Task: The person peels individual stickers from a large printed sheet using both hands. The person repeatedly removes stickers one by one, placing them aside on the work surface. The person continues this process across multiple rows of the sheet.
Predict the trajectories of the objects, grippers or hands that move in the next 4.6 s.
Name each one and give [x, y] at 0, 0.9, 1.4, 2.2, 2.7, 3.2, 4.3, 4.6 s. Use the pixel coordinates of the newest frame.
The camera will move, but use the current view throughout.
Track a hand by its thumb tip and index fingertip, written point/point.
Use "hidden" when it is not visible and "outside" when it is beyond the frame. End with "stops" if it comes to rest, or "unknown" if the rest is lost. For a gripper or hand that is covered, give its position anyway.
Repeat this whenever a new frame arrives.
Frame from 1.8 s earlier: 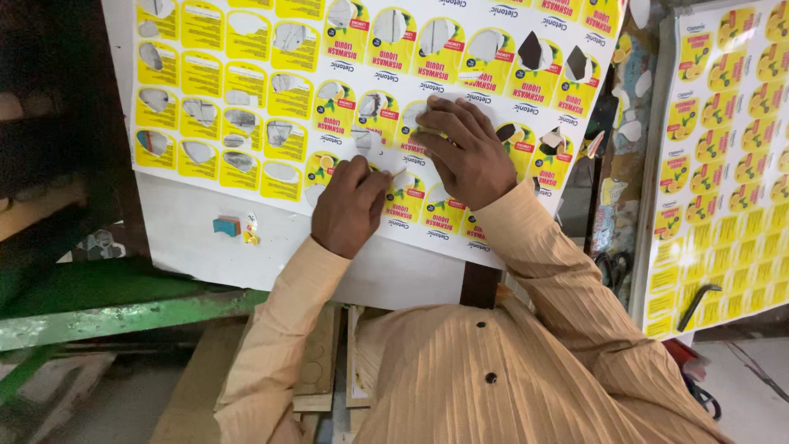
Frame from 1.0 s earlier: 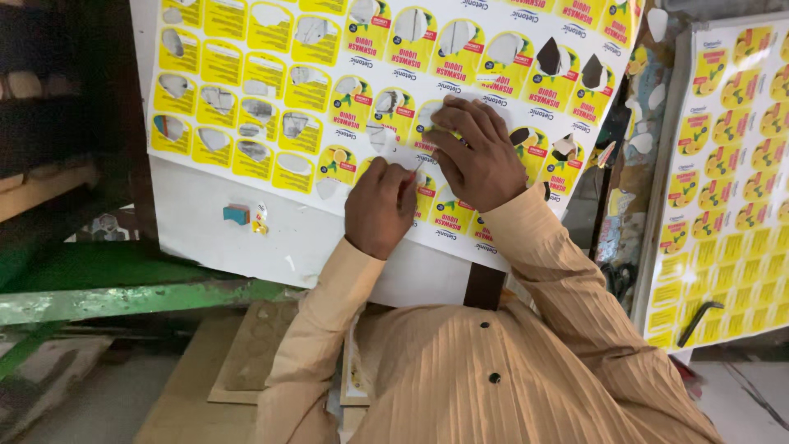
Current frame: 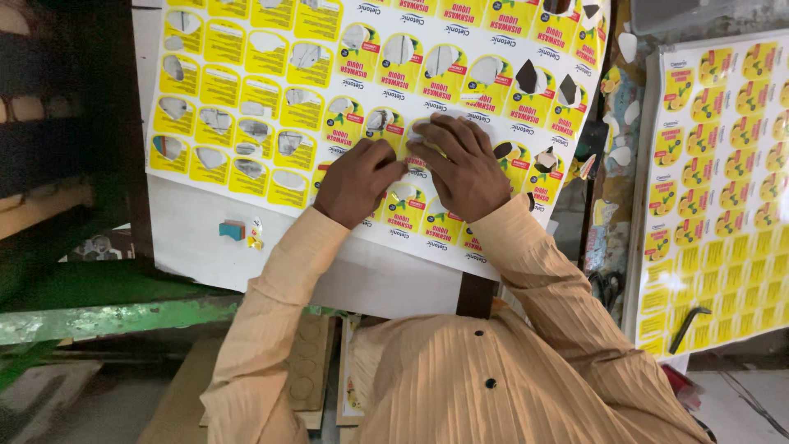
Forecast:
yellow label sheet with cut-out holes: [370, 113] [370, 113] [370, 113] [370, 113] [370, 113] [370, 113] [334, 152] [331, 155]
small red craft knife: [404, 163] [381, 186] [368, 199] [376, 189] [364, 206] [363, 187] [354, 231] [389, 241]
small cut sticker piece: hidden hidden hidden [377, 178] [377, 179] [371, 182] [566, 185] hidden
left hand: [386, 184]/[402, 168] [366, 190]/[363, 182] [396, 216]/[389, 217] [380, 201]/[373, 188] [368, 218]/[362, 201] [369, 206]/[367, 189] [350, 254]/[350, 226] [384, 260]/[396, 235]
right hand: [431, 168]/[412, 147] [420, 177]/[397, 157] [390, 161]/[398, 139] [397, 186]/[369, 163] [388, 175]/[379, 169] [397, 190]/[367, 178] [585, 159]/[586, 146] [516, 222]/[526, 192]

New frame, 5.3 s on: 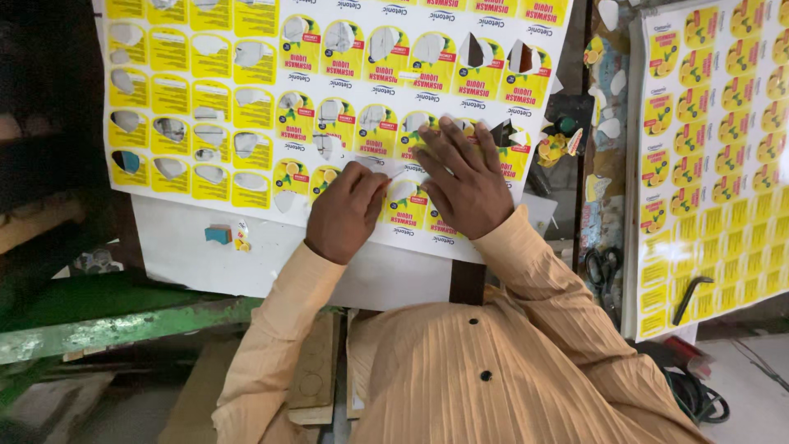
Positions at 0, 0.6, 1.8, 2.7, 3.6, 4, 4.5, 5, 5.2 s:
yellow label sheet with cut-out holes: [324, 105] [324, 106] [324, 106] [324, 106] [324, 106] [324, 106] [316, 105] [310, 113] [316, 117]
small red craft knife: [390, 179] [418, 193] hidden [398, 205] [383, 198] [380, 197] [389, 206] [437, 196] [438, 198]
left hand: [384, 192]/[384, 179] [416, 188]/[407, 190] [373, 177]/[381, 164] [403, 217]/[398, 208] [391, 205]/[380, 193] [389, 204]/[380, 192] [390, 219]/[386, 198] [432, 211]/[427, 198] [433, 213]/[429, 201]
right hand: [428, 184]/[417, 152] [432, 182]/[420, 153] [427, 181]/[414, 150] [423, 158]/[394, 148] [415, 165]/[408, 152] [421, 153]/[417, 148] [572, 144]/[557, 114] [457, 186]/[443, 168] [456, 188]/[442, 170]

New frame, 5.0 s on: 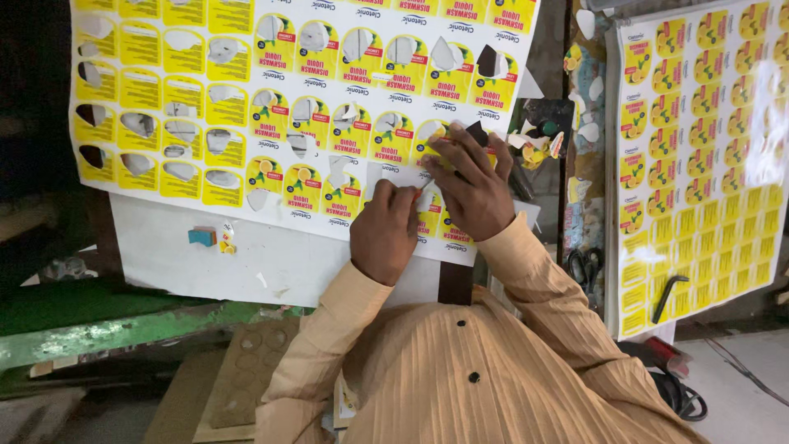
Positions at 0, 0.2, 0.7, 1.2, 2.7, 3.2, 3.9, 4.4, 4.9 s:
yellow label sheet with cut-out holes: [296, 105] [302, 108] [302, 108] [302, 108] [302, 108] [302, 108] [307, 110] [319, 106] [330, 115]
small red craft knife: [422, 190] [423, 192] [405, 196] [393, 186] [403, 210] [381, 218] [406, 224] [445, 206] [451, 217]
left hand: [417, 205]/[412, 193] [418, 207]/[414, 196] [396, 212]/[401, 198] [378, 200]/[387, 189] [410, 226]/[397, 206] [390, 228]/[377, 212] [409, 237]/[403, 216] [432, 221]/[443, 207] [448, 229]/[446, 216]
right hand: [441, 181]/[427, 163] [440, 182]/[427, 165] [442, 180]/[430, 163] [443, 180]/[429, 165] [430, 186]/[422, 181] [548, 162]/[551, 145] [476, 203]/[491, 174] [472, 209]/[467, 183] [472, 206]/[463, 184]

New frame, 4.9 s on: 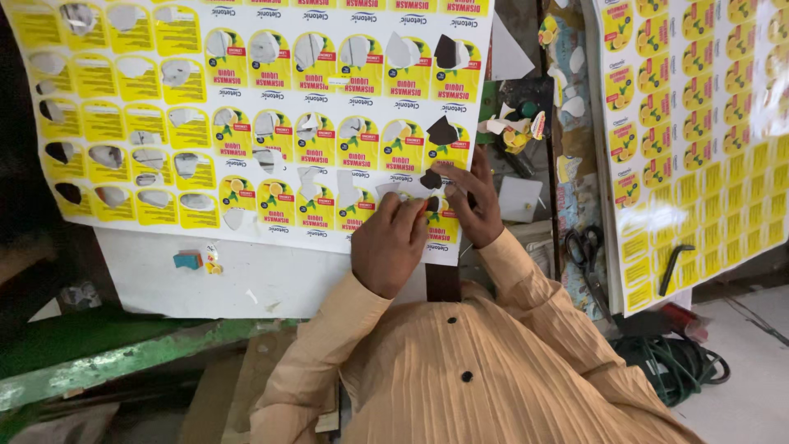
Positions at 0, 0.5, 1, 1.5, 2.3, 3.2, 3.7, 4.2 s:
small red craft knife: [425, 206] [436, 210] [429, 214] [438, 221] [413, 202] [423, 219] [426, 218] [425, 239]
left hand: [423, 218]/[419, 205] [438, 215]/[433, 205] [428, 220]/[425, 211] [440, 230]/[432, 224] [413, 213]/[405, 207] [428, 227]/[418, 230] [432, 228]/[422, 226] [426, 248]/[419, 238]
right hand: [448, 190]/[436, 169] [446, 187]/[439, 169] [448, 187]/[440, 170] [445, 187]/[441, 170] [437, 190]/[439, 169] [435, 188]/[442, 150] [438, 197]/[445, 144] [449, 190]/[462, 156]

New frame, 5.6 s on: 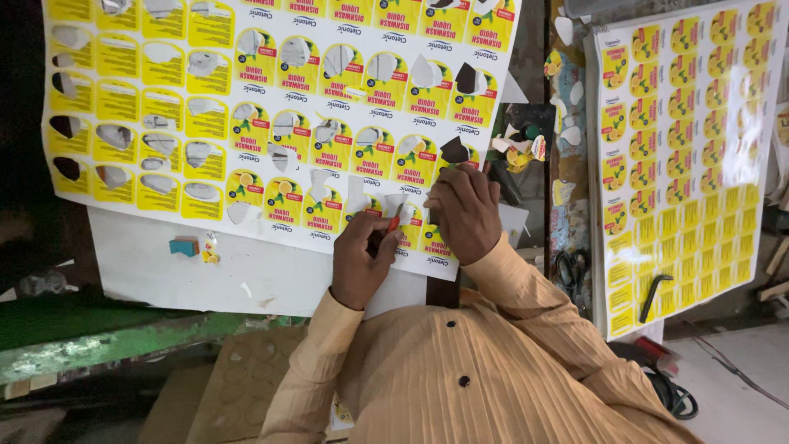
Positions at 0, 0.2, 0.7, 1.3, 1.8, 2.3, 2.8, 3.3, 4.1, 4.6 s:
small red craft knife: [394, 222] [394, 225] [395, 171] [409, 165] [404, 152] [381, 151] [395, 179] [392, 185] [391, 171] [375, 192]
small cut sticker piece: [430, 201] [497, 204] hidden hidden hidden hidden hidden hidden hidden hidden
left hand: [399, 231]/[393, 226] [400, 237]/[393, 231] [392, 180]/[390, 168] [407, 186]/[400, 171] [390, 164]/[396, 156] [369, 164]/[373, 155] [397, 188]/[389, 186] [393, 195]/[387, 194] [404, 186]/[393, 171] [383, 200]/[370, 186]
right hand: [435, 206]/[438, 195] [477, 180]/[480, 182] [422, 167]/[423, 132] [421, 170]/[419, 132] [419, 168]/[419, 127] [419, 166]/[420, 129] [419, 145]/[402, 133] [416, 143]/[400, 131] [410, 153]/[402, 146] [408, 152]/[406, 149]

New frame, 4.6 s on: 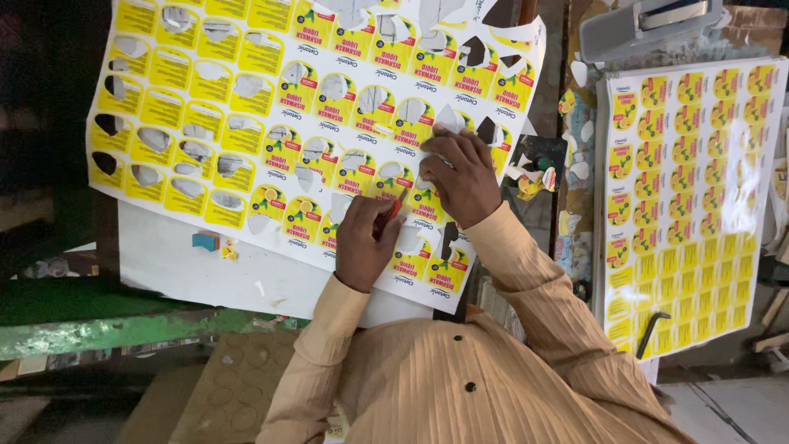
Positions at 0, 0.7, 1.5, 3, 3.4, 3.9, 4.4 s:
small red craft knife: [394, 208] [375, 179] [376, 176] [377, 188] [363, 181] [355, 167] [363, 166]
left hand: [401, 217]/[390, 203] [373, 194]/[370, 177] [372, 184]/[373, 171] [376, 197]/[371, 194] [368, 190]/[362, 175] [360, 180]/[351, 165] [369, 177]/[359, 164]
right hand: [428, 175]/[427, 172] [484, 169]/[480, 149] [415, 173]/[411, 139] [400, 163]/[391, 134] [390, 178]/[375, 140] [384, 154]/[376, 138] [405, 140]/[408, 127]

